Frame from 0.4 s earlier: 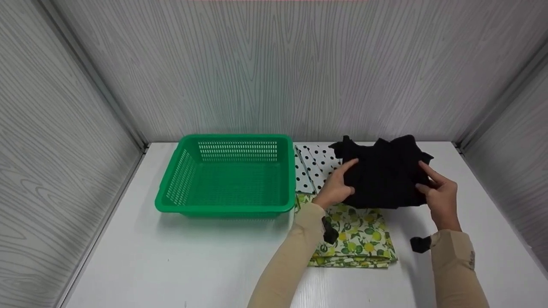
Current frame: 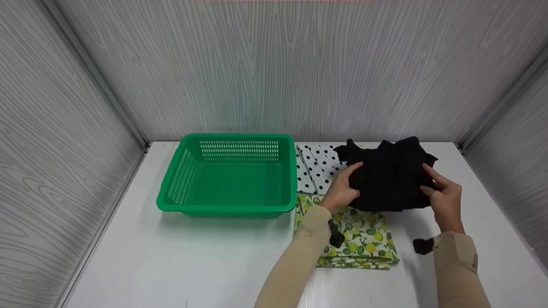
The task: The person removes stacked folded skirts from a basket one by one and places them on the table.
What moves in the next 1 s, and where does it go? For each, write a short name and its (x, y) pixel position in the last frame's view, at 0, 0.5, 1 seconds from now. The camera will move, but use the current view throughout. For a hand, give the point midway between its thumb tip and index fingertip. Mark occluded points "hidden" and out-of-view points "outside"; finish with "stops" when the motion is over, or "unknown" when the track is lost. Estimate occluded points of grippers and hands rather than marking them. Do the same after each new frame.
black folded skirt: (390, 176) (416, 187) (420, 200)
left hand: (356, 174) (388, 195) (394, 216)
right hand: (418, 171) (445, 183) (442, 204)

